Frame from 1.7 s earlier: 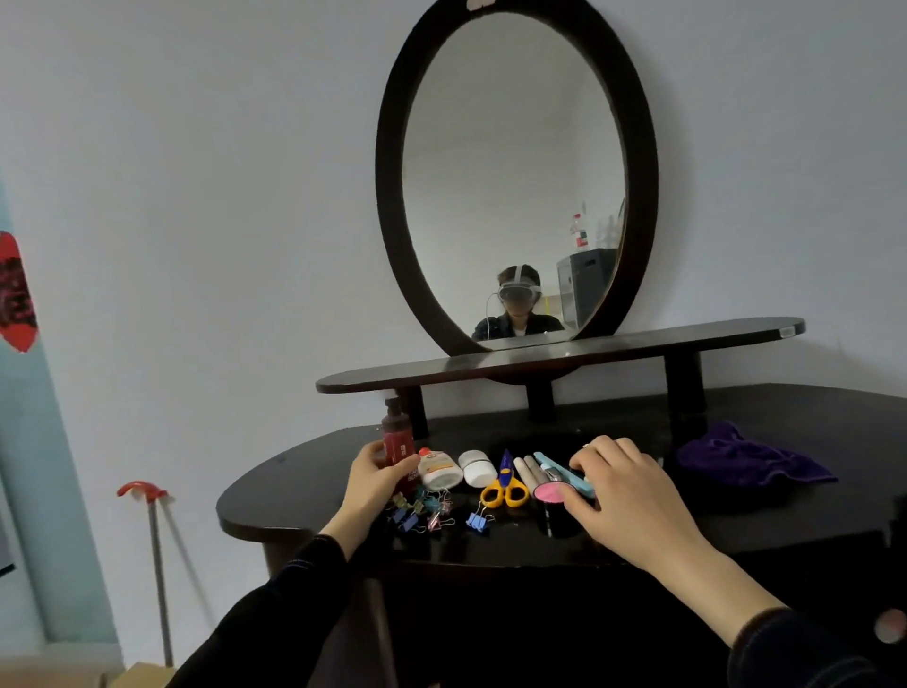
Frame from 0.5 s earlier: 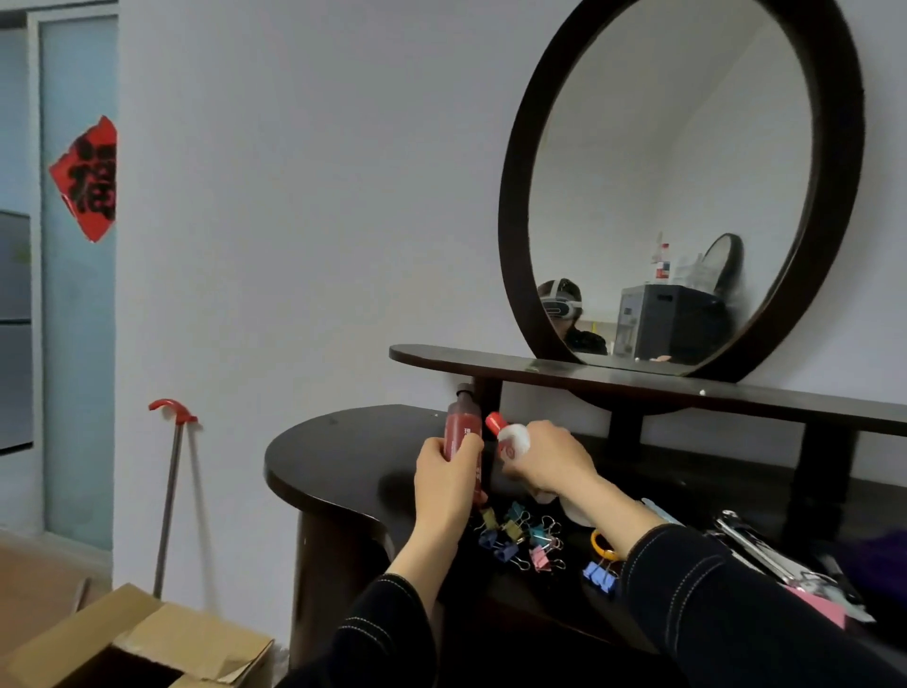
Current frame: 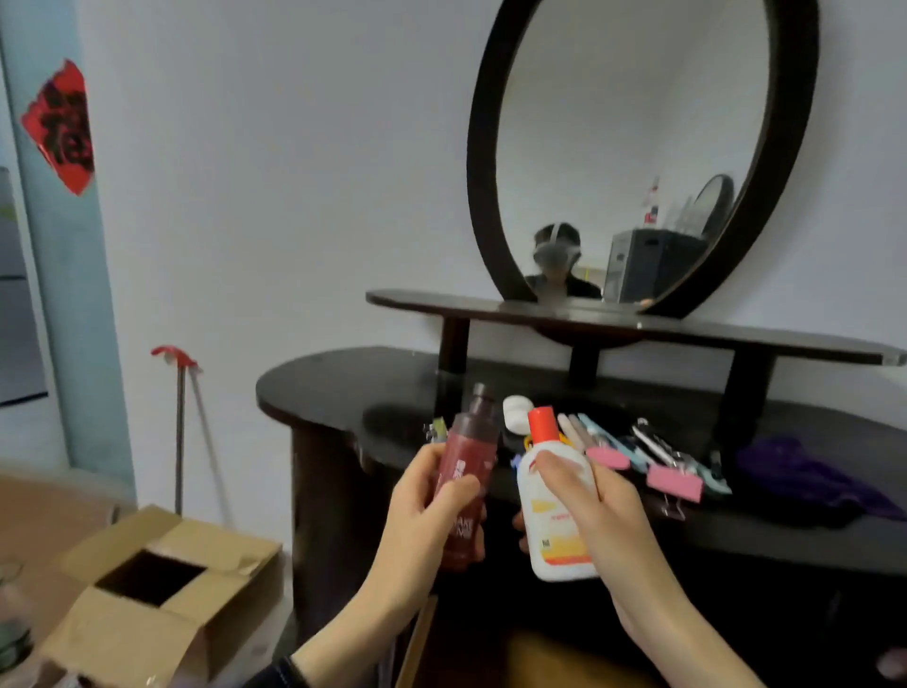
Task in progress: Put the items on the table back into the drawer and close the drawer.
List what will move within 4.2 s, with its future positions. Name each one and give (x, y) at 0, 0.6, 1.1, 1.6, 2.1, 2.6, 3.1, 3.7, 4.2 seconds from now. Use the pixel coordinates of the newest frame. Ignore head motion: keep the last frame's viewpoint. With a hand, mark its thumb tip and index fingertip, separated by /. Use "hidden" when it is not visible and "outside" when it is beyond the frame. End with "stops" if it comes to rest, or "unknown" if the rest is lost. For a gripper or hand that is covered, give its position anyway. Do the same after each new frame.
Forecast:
dark red spray bottle: (466, 475) outside outside hidden hidden hidden outside stops
white lotion bottle with red cap: (556, 504) outside outside outside outside outside outside stops
left hand: (481, 483)/(483, 466) outside outside outside outside outside outside outside (448, 585)/(442, 555)
right hand: (534, 456)/(521, 465) outside outside outside outside outside outside outside (543, 492)/(538, 486)

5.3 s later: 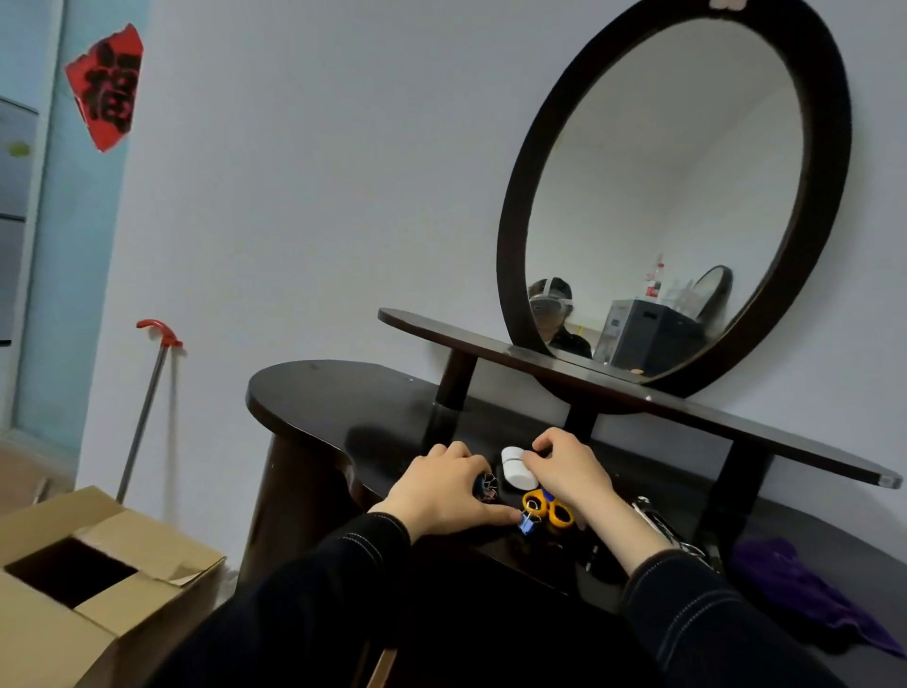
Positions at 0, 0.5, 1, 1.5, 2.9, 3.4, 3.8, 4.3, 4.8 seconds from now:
white roll-on bottle with silver band: (519, 467) (526, 441) (517, 631) outside outside outside outside outside outside
left hand: (519, 513)/(484, 475) (519, 501)/(490, 461) (513, 623)/(513, 571) outside outside outside outside outside outside
right hand: (525, 449)/(532, 445) (522, 434)/(536, 420) (527, 654)/(548, 605) outside outside outside outside outside outside

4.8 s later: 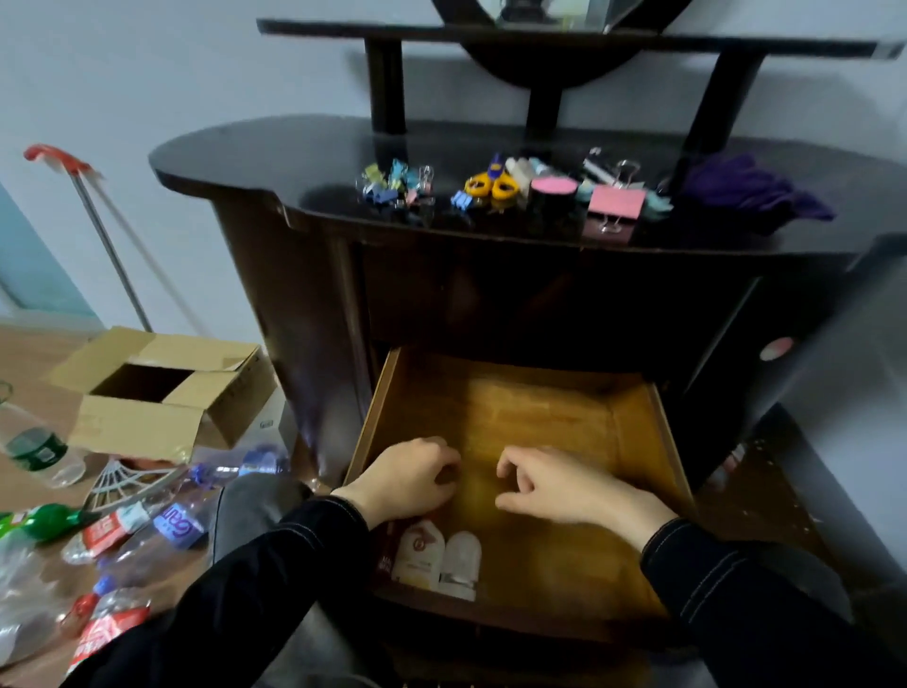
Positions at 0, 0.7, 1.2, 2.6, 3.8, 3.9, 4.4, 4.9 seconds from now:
pale mint pen: (656, 201) (656, 201) (656, 201) (612, 97) (534, 84) (530, 81) (488, 186) (515, 449)
light blue pen: (550, 172) (550, 172) (550, 172) (550, 172) (549, 166) (554, 150) (600, 193) (564, 453)
left hand: (460, 481)/(459, 470) (515, 177)/(526, 179) (510, 161)/(508, 161) (536, 144)/(524, 140) (526, 114)/(502, 134) (524, 111)/(500, 131) (513, 214)/(521, 212) (525, 446)/(526, 463)
right hand: (490, 499)/(498, 479) (598, 184)/(598, 207) (674, 166)/(663, 171) (630, 120)/(640, 107) (571, 174)/(589, 168) (578, 143)/(600, 146) (655, 184)/(657, 167) (585, 421)/(566, 415)

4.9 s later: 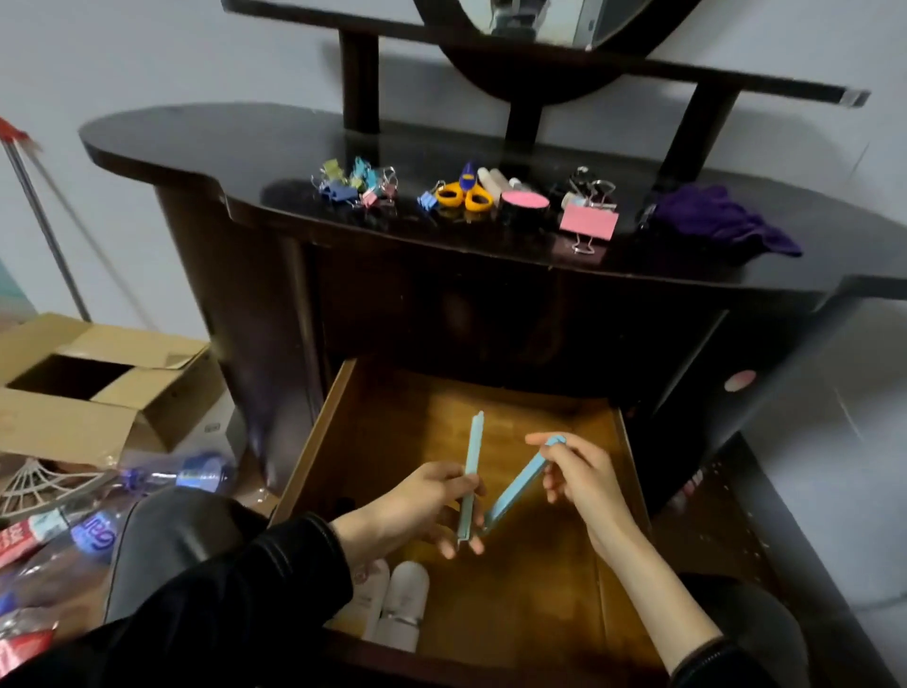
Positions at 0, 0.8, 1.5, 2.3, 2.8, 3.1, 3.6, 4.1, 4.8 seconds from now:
pale mint pen: (471, 477) (483, 510) (485, 500) (549, 559) (559, 559) (586, 600) (583, 585) (589, 596) (595, 626)
light blue pen: (522, 482) (499, 519) (491, 510) (490, 546) stops
left hand: (480, 476)/(481, 493) (501, 511)/(498, 521) (480, 505)/(465, 489) (513, 501)/(503, 496) (514, 500)/(506, 495) (515, 504)/(507, 503) stops
right hand: (545, 450)/(526, 443) (517, 478)/(511, 457) (500, 511)/(495, 506) (548, 558)/(549, 519) (552, 540)/(546, 494) (574, 542)/(555, 511) (568, 548)/(550, 499) (584, 555)/(574, 524) (599, 572)/(567, 529)

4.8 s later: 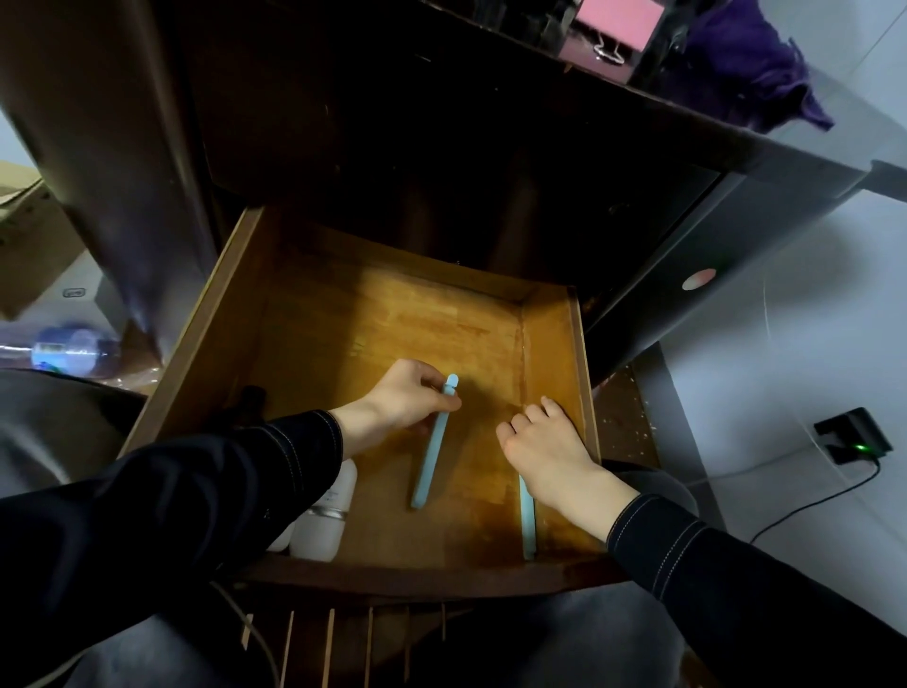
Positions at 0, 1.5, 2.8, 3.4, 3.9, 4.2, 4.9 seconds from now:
light blue pen: (435, 441) (515, 499) (518, 495) hidden hidden hidden hidden
left hand: (460, 398)/(451, 398) (445, 440)/(453, 429) (456, 426)/(447, 407) (526, 30)/(514, 23) outside outside outside
right hand: (534, 461)/(507, 420) (519, 413)/(517, 423) (489, 390)/(509, 393) outside (628, 15)/(625, 50) (669, 7)/outside outside

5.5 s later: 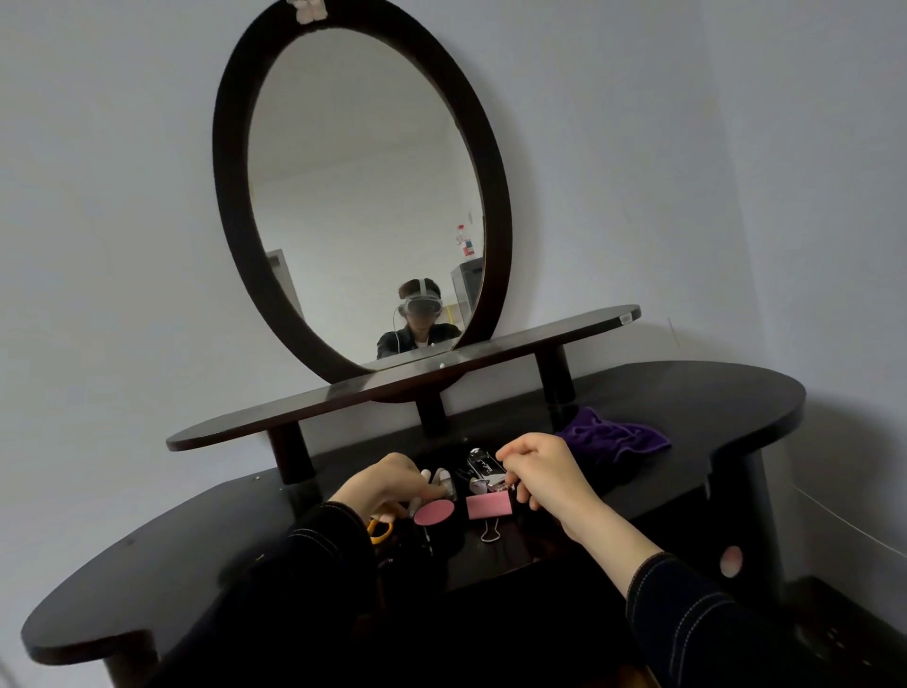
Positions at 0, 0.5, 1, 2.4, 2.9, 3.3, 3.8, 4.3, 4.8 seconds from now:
yellow and blue scissors: (378, 529) (378, 529) (378, 529) (409, 509) (389, 438) (444, 588) outside outside outside
black and silver stapler: (485, 468) (485, 468) (484, 463) (497, 458) (512, 423) (538, 509) outside outside outside
pair of beige batteries: (424, 487) (437, 476) (421, 452) hidden (424, 492) stops
left hand: (444, 493)/(425, 498) (428, 489)/(425, 495) (401, 464)/(412, 473) (425, 494)/(409, 503) (393, 419)/(386, 431) (439, 563)/(458, 592) outside outside outside
right hand: (515, 464)/(497, 460) (516, 462)/(499, 458) (484, 463)/(486, 443) (498, 461)/(510, 443) (524, 426)/(530, 418) (565, 531)/(569, 517) outside outside outside

